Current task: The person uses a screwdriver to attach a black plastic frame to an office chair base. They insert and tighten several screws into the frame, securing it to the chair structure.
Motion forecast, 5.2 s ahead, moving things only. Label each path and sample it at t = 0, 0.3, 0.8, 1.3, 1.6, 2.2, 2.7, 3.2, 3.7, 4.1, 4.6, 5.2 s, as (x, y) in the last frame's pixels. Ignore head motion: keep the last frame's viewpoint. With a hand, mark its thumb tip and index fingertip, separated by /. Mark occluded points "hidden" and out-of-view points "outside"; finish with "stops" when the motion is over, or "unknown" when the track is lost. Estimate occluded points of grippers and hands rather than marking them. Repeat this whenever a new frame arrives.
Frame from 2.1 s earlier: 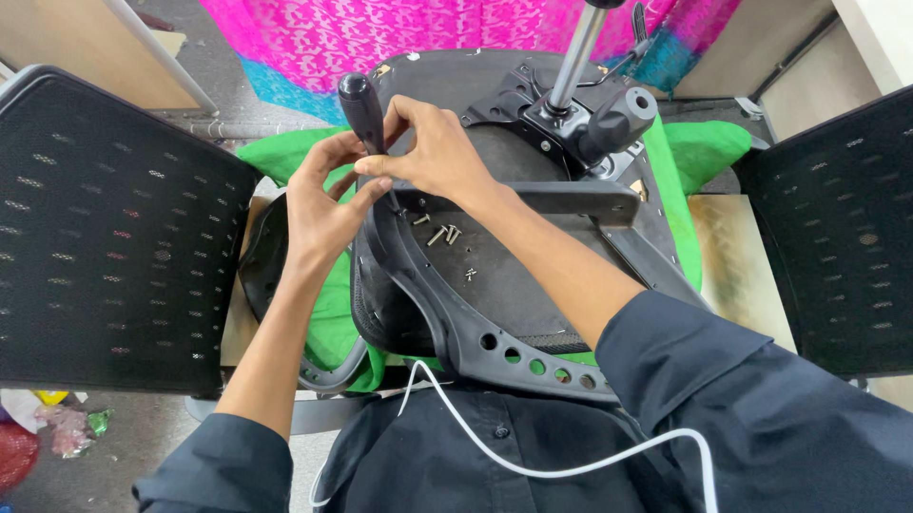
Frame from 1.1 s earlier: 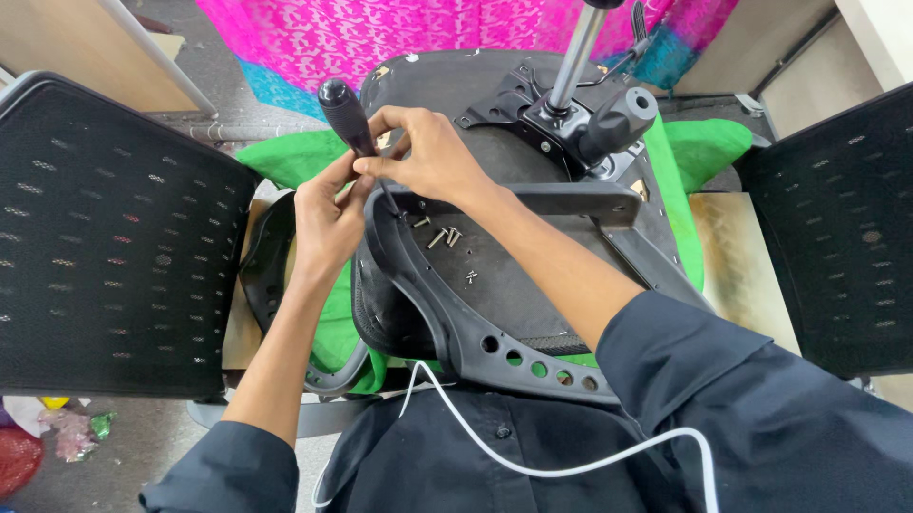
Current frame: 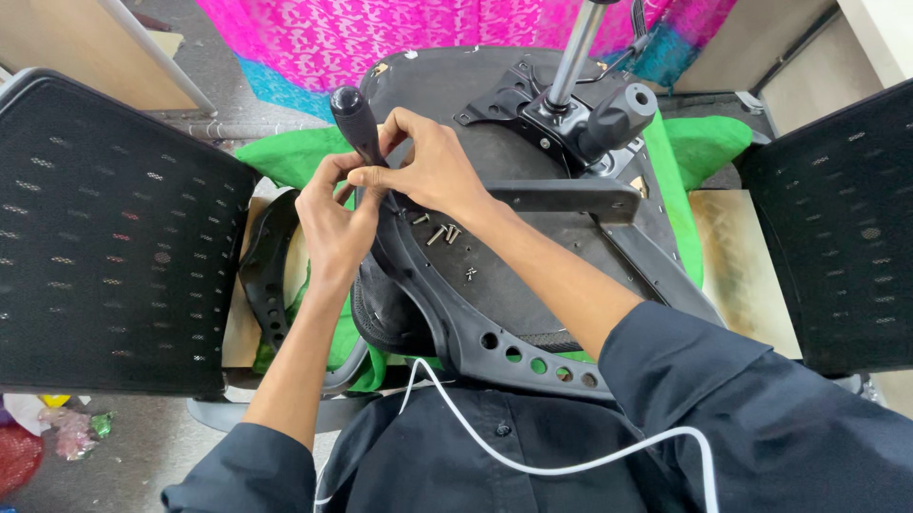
black-handled screwdriver: (367, 141) (359, 137) (358, 137) (356, 143) (349, 139) (360, 141) (358, 141) (361, 140) (367, 139) (369, 140) (364, 140) (321, 151)
left hand: (381, 177)/(366, 158) (375, 175)/(365, 149) (374, 179)/(370, 141) (377, 174)/(353, 151) (371, 172)/(356, 149) (368, 181)/(370, 148) (381, 174)/(360, 157) (376, 178)/(365, 148) (377, 180)/(368, 139) (378, 172)/(363, 152) (373, 177)/(367, 148) (357, 157)/(343, 157)
right hand: (356, 180)/(390, 153) (368, 166)/(364, 128) (361, 169)/(374, 146) (358, 173)/(381, 148) (366, 171)/(369, 138) (363, 172)/(376, 147) (355, 173)/(382, 153) (369, 175)/(367, 142) (364, 171)/(385, 154) (361, 174)/(393, 154) (370, 176)/(362, 135) (420, 223)/(408, 218)

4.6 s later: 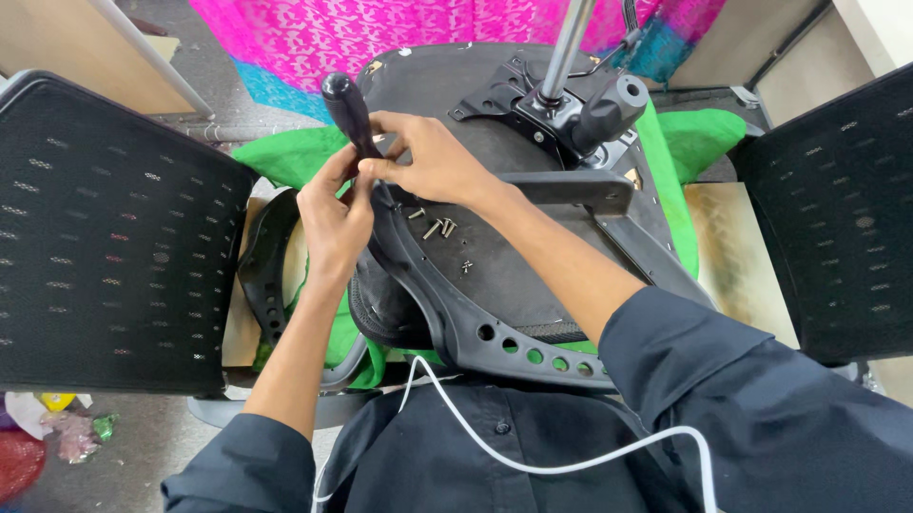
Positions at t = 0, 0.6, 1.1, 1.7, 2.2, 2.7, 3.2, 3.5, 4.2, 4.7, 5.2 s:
black-handled screwdriver: (358, 133) (315, 145) (311, 153) (317, 166) (327, 142) (346, 137) (338, 133) (340, 129) (334, 122) (354, 121) (346, 116)
left hand: (368, 170)/(361, 140) (351, 149)/(337, 150) (351, 167)/(306, 148) (343, 190)/(295, 129) (354, 168)/(314, 109) (369, 162)/(335, 98) (360, 153)/(330, 101) (362, 152)/(336, 110) (372, 140)/(334, 110) (383, 139)/(341, 102) (375, 143)/(304, 81)
right hand: (364, 169)/(355, 128) (417, 216)/(405, 211) (394, 280)/(402, 253) (400, 285)/(405, 252) (393, 283)/(401, 249) stops

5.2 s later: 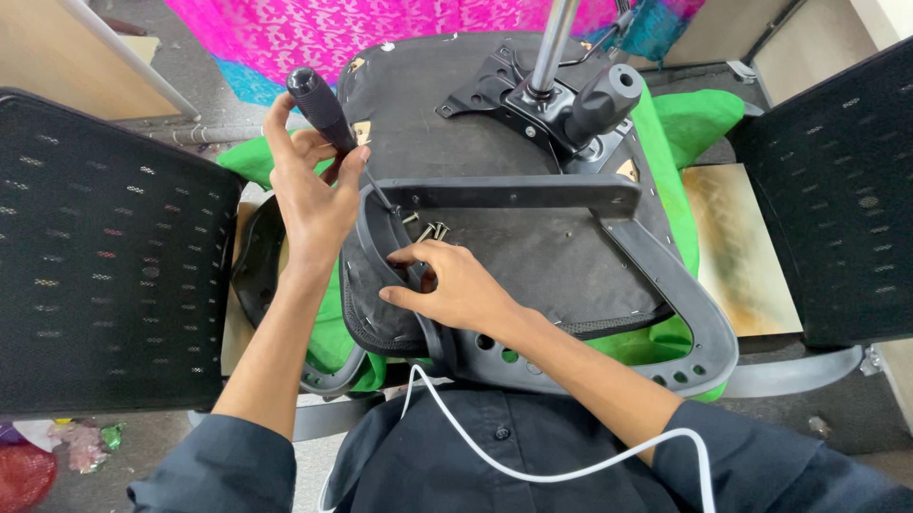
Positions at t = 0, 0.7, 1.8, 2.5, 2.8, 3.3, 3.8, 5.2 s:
black-handled screwdriver: (332, 125) (318, 131) (315, 135) (359, 133) (353, 134) (405, 142) (425, 183) (371, 109)
left hand: (363, 151)/(288, 93) (339, 145)/(297, 99) (246, 85)/(314, 129) (317, 61)/(364, 125) (303, 66)/(355, 126) (317, 138)/(350, 153) (391, 236)/(382, 245) (380, 238)/(401, 229)
right hand: (386, 297)/(392, 259) (386, 293)/(392, 255) (387, 294)/(394, 258) (400, 251)/(403, 227) (382, 187)/(385, 150) (420, 163)/(427, 143) (433, 190)/(442, 165) (363, 138)/(363, 118)

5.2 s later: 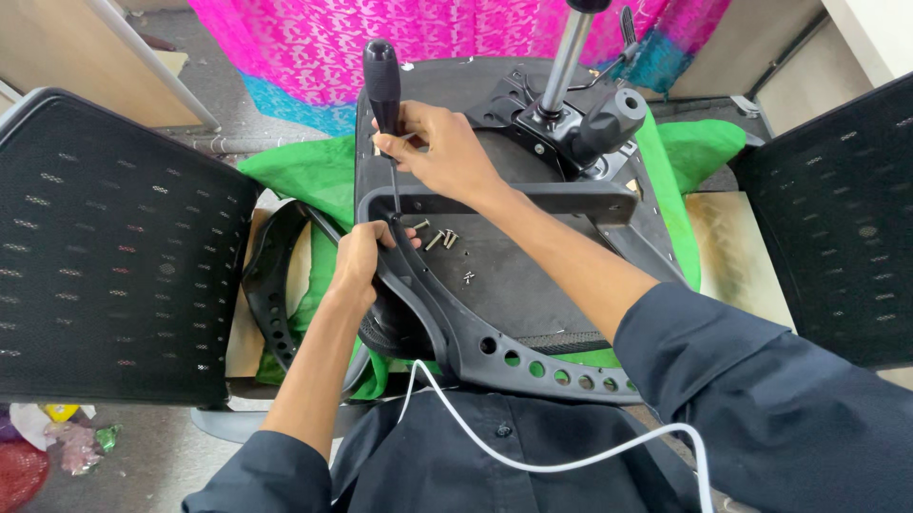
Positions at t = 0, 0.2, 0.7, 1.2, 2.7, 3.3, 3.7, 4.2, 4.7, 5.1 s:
black-handled screwdriver: (385, 114) (377, 123) (377, 119) (361, 128) (360, 129) (397, 134) (385, 133) (370, 130) (358, 133) (392, 133)
right hand: (376, 141)/(377, 123) (371, 150)/(373, 136) (370, 145)/(369, 126) (361, 154)/(360, 140) (355, 168)/(371, 136) (371, 165)/(394, 143) (360, 161)/(392, 146) (371, 180)/(365, 144) (352, 177)/(360, 160) (357, 178)/(401, 156)

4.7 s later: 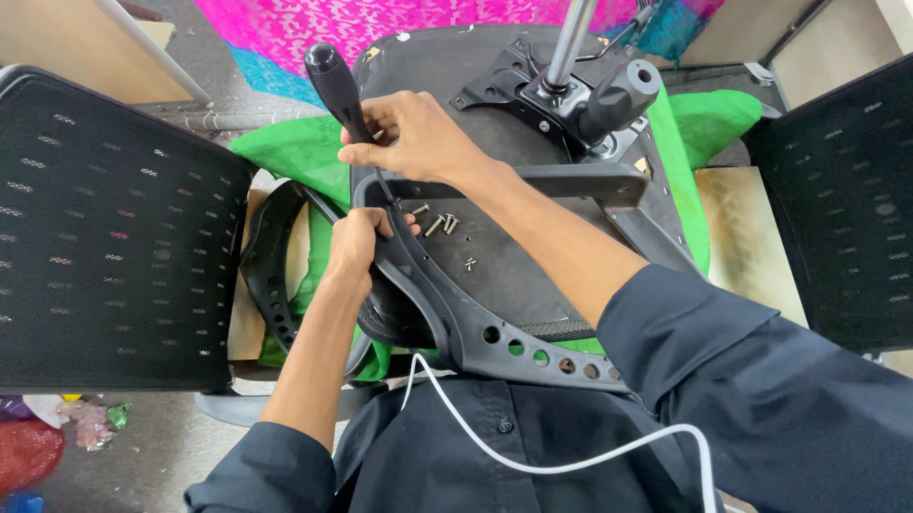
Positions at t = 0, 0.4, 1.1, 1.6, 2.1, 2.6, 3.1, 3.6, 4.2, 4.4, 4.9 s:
black-handled screwdriver: (349, 113) (386, 111) (348, 113) (330, 118) (344, 117) (363, 109) (354, 111) (349, 111) (354, 111) (376, 103) (356, 98)
left hand: (385, 229)/(403, 219) (385, 229)/(403, 221) (384, 229)/(399, 223) (385, 227)/(389, 230) (384, 228)/(396, 226) (382, 228)/(388, 231) (384, 232)/(400, 227) (383, 228)/(387, 232) (384, 224)/(383, 234) (383, 228)/(394, 227) (384, 230)/(397, 227)
right hand: (344, 160)/(353, 141) (349, 161)/(396, 137) (345, 151)/(348, 131) (336, 159)/(346, 138) (332, 172)/(374, 144) (341, 156)/(378, 135) (355, 155)/(344, 136) (347, 171)/(358, 146) (338, 171)/(387, 143) (348, 159)/(383, 131) (356, 139)/(360, 120)

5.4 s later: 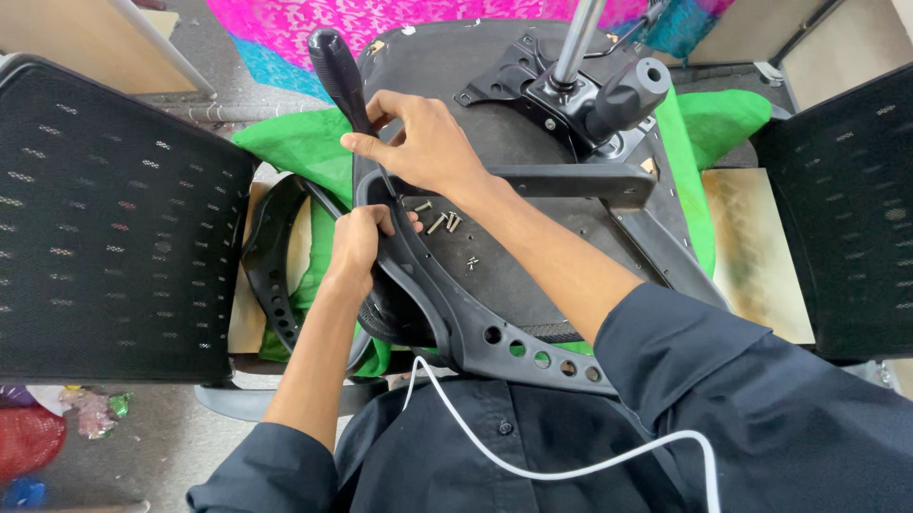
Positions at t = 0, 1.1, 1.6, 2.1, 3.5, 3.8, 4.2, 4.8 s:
black-handled screwdriver: (349, 98) (365, 98) (360, 99) (386, 104) (372, 94) (393, 92) (379, 91) (377, 94)
left hand: (386, 226)/(394, 228) (388, 226)/(393, 229) (387, 225)/(390, 233) (385, 227)/(390, 234) (390, 221)/(395, 228) (388, 221)/(394, 228) (388, 225)/(403, 222) (391, 227)/(411, 219)
right hand: (347, 143)/(368, 125) (363, 125)/(370, 117) (352, 139)/(385, 122) (361, 149)/(412, 132) (354, 154)/(393, 130) (365, 142)/(397, 126) (357, 102)/(356, 104) (371, 15)/(336, 52)

